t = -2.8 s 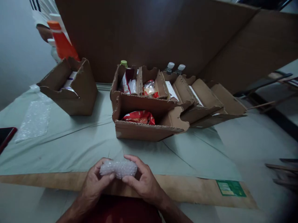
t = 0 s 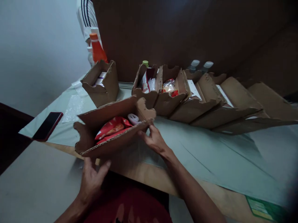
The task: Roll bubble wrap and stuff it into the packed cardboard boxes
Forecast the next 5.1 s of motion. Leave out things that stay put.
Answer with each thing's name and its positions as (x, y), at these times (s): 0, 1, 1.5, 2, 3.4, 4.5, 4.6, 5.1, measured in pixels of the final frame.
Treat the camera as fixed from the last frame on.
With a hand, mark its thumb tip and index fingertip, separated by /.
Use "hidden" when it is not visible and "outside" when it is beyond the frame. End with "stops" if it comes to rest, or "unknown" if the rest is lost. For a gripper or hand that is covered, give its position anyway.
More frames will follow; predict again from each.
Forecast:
small bubble wrap roll: (134, 119) (120, 95) (125, 79) stops
cardboard box with red snack bags: (115, 129) (116, 102) (122, 84) stops
cardboard box with white and purple packs: (101, 84) (101, 84) (101, 84) (99, 85) (164, 115) stops
large bubble wrap sheet: (74, 108) (74, 108) (74, 108) (74, 108) (74, 108) (148, 148) (156, 150) (148, 152)
left hand: (110, 157)/(99, 143) (125, 144)/(111, 126) (124, 119)/(118, 105) (90, 136)/(89, 129) (114, 124)/(113, 115) (147, 159)/(149, 156) (144, 155)/(148, 154) (144, 146)/(145, 146)
right hand: (138, 130)/(139, 121) (131, 115)/(129, 109) (131, 115)/(128, 112) (97, 93)/(97, 95) (175, 141)/(178, 136) (166, 151)/(165, 141) (177, 151)/(176, 142) (156, 155)/(152, 147)

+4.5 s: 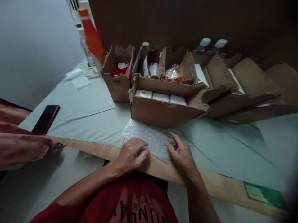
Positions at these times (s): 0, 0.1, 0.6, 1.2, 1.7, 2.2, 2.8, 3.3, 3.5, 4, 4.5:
large bubble wrap sheet: (149, 139) (158, 140) (151, 140) (157, 140) (158, 141) (150, 139) (153, 141) (196, 104) (165, 95) (164, 99) (166, 98)
left hand: (147, 150)/(149, 147) (144, 146)/(148, 145) (144, 137)/(145, 137) (138, 131)/(139, 131) (130, 136)/(135, 138) (143, 150)/(147, 135) (134, 132)/(134, 130) (131, 99)/(127, 81) (135, 89)/(137, 87) (145, 85)/(141, 79) (146, 88)/(147, 89)
right hand: (167, 141)/(165, 132) (178, 141)/(178, 132) (157, 145)/(153, 138) (177, 140)/(177, 139) (189, 153)/(182, 151) (150, 147)/(145, 138) (173, 141)/(172, 139) (243, 117)/outside (198, 93)/(193, 90) (195, 95)/(199, 95) unknown

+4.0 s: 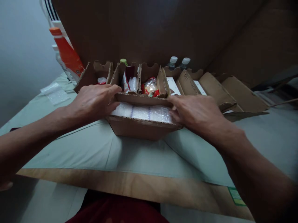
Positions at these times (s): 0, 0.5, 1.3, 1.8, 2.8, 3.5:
cardboard box with white and purple packs: (143, 118) (143, 118) (110, 138) (105, 134) (75, 89) (87, 90)
large bubble wrap sheet: (142, 112) (143, 112) (112, 134) (104, 131) (73, 81) (85, 83)
left hand: (119, 101)/(116, 95) (120, 106)/(121, 106) (95, 155)/(86, 140) (85, 159)/(73, 146) (85, 113)/(67, 102) (62, 97)/(61, 97)

